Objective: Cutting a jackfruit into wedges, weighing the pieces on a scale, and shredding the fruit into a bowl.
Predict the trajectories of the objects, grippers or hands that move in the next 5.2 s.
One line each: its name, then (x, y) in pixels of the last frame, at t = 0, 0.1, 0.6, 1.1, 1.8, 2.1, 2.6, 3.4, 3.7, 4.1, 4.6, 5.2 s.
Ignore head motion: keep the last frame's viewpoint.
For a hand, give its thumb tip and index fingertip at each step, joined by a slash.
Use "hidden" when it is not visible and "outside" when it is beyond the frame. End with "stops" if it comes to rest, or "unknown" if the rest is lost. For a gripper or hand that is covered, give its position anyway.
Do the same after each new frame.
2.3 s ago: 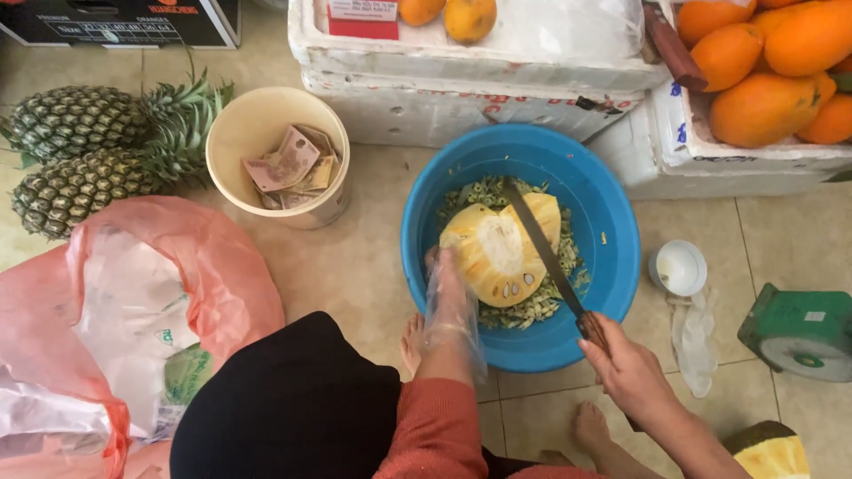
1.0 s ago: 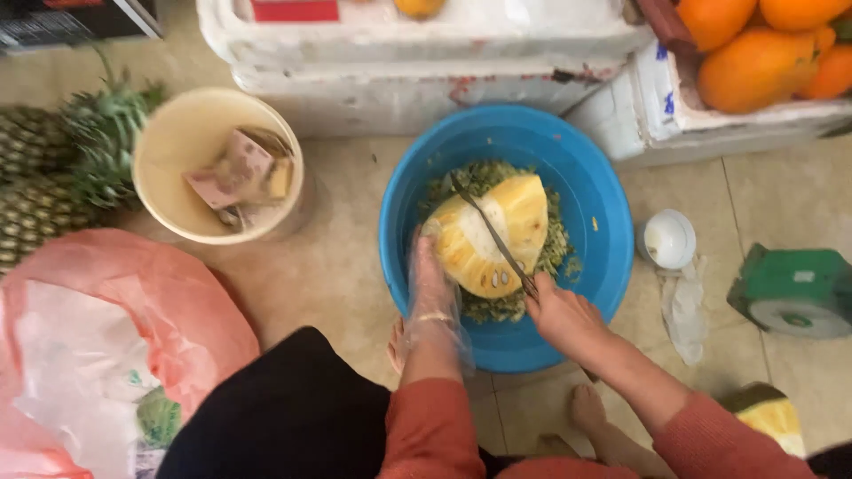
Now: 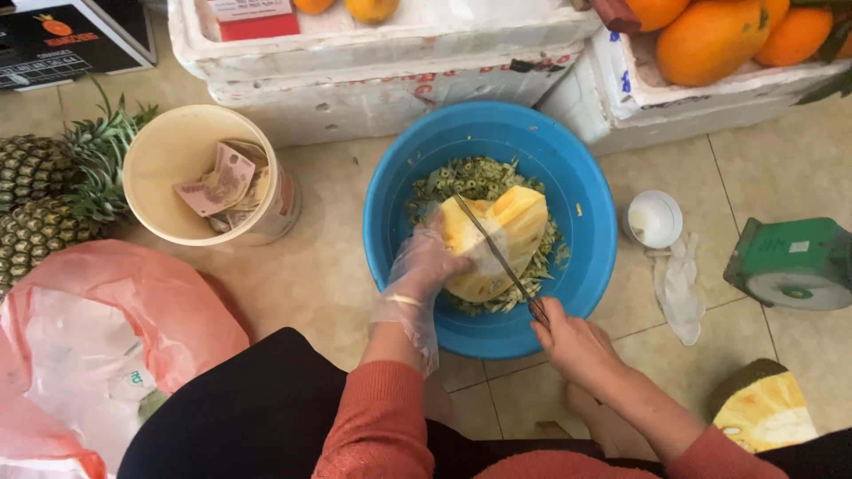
large knife with wooden handle: (516, 282) (518, 282) (547, 288) (574, 313) (570, 304) (566, 304) (564, 304) (550, 306) (571, 321) stops
yellow jackfruit wedge: (482, 247) (482, 251) (500, 258) (528, 263) (518, 258) (529, 264) (533, 268) (530, 269) (530, 278) (522, 275) (519, 255) (510, 248)
left hand: (474, 265)/(437, 213) (474, 267)/(441, 213) (468, 245)/(454, 220) (524, 315)/(476, 224) (527, 302)/(475, 229) (536, 304)/(492, 242) (536, 309)/(491, 235) (526, 297)/(492, 228) (527, 284)/(486, 221) (515, 265)/(477, 214) (506, 239)/(472, 185) (495, 224)/(470, 206)
right hand: (534, 322)/(544, 321) (537, 320)/(548, 319) (559, 327)/(568, 319) (605, 379)/(615, 358) (595, 348)/(607, 349) (591, 348)/(608, 351) (586, 350)/(600, 352) (569, 343)/(579, 344) (593, 381)/(602, 389) (598, 365)/(608, 370) (598, 377)/(608, 363) (593, 378)/(600, 365)

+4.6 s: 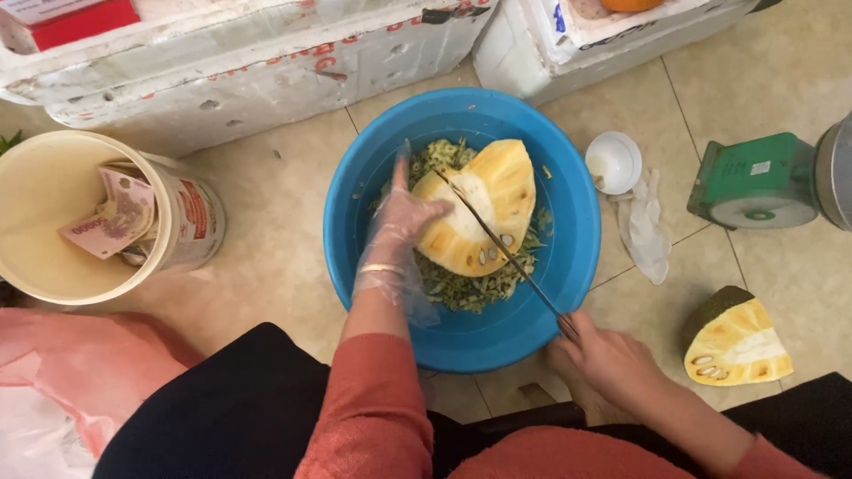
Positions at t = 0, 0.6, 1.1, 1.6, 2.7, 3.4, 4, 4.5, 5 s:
large knife with wooden handle: (530, 281) (528, 286) (527, 278) (521, 278) (512, 277) (510, 280) (513, 281) (527, 290) (523, 293)
yellow jackfruit wedge: (463, 226) (454, 220) (458, 221) (457, 227) (472, 236) (470, 247) (474, 251) (458, 246) (449, 250)
left hand: (446, 213)/(402, 156) (433, 197)/(405, 180) (432, 202)/(404, 184) (450, 205)/(402, 172) (481, 227)/(424, 182) (471, 229)/(423, 195) (480, 233)/(437, 196) (472, 219)/(441, 198) (461, 216)/(432, 198)
right hand: (558, 342)/(567, 324) (554, 342)/(561, 326) (559, 339)/(567, 327) (557, 346)/(568, 338) (525, 314)/(535, 317) (527, 315)/(533, 316) (535, 324)/(540, 324) (555, 341)/(562, 336) (553, 343)/(560, 341)

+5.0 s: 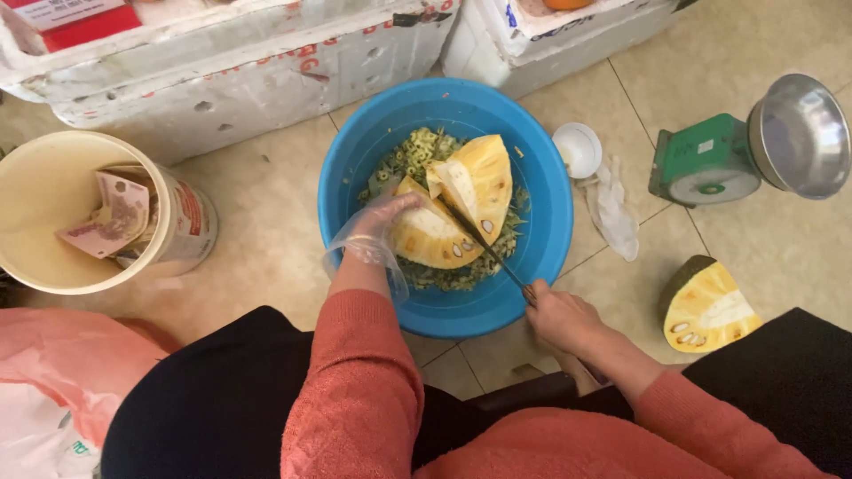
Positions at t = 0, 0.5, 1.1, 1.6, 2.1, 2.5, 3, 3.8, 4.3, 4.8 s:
large knife with wooden handle: (505, 266) (498, 268) (505, 272) (507, 273) (546, 272) (549, 254) (555, 229) (548, 214) (552, 231) (552, 231)
left hand: (439, 195)/(413, 185) (425, 199)/(401, 191) (416, 208)/(389, 194) (415, 209)/(391, 200) (415, 207)/(393, 191) (396, 207)/(394, 198) (379, 188)/(389, 203) (371, 185)/(374, 200) (377, 181)/(380, 210) (384, 201)/(386, 213)
right hand: (535, 308)/(543, 309) (523, 308)/(533, 308) (533, 307)/(542, 309) (533, 307)/(541, 306) (573, 331)/(584, 321) (568, 319)/(581, 316) (564, 299)/(590, 285) (552, 267)/(577, 255) (482, 267)/(484, 262) (481, 277)/(485, 256)

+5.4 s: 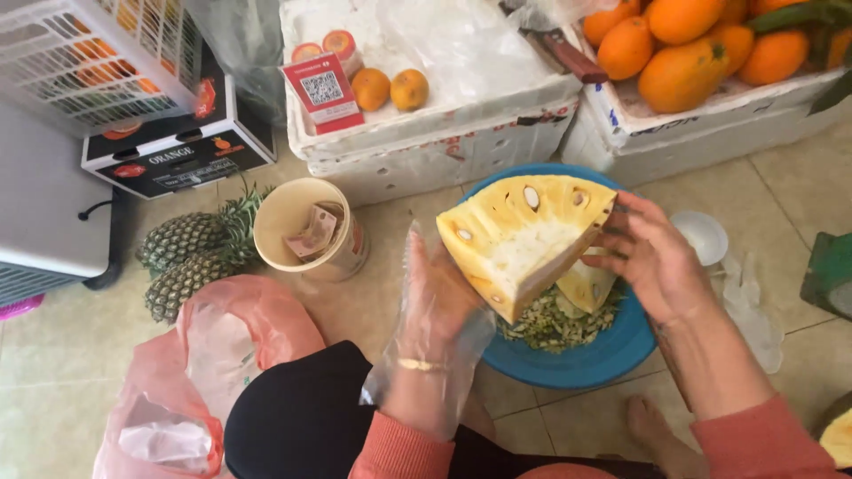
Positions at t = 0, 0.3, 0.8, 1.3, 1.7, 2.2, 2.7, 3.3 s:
large knife with wooden handle: (663, 313) (663, 313) (663, 313) (663, 313) (664, 299) (664, 296) (666, 288) (671, 290)
yellow jackfruit wedge: (523, 239) (550, 239) (526, 255) (469, 269) (466, 253) (475, 243) (482, 228) (478, 224)
left hand: (417, 235)/(469, 222) (453, 242)/(503, 222) (455, 242)/(507, 235) (421, 242)/(468, 232) (443, 235)/(489, 229) (439, 227)/(482, 212) (424, 232)/(462, 211) (399, 232)/(454, 202)
right hand: (629, 225)/(612, 195) (679, 184)/(648, 160) (565, 185)/(562, 155) (574, 275)/(573, 258) (656, 316)/(680, 278) (659, 335)/(694, 290) (650, 341)/(680, 296) (645, 343)/(674, 304)

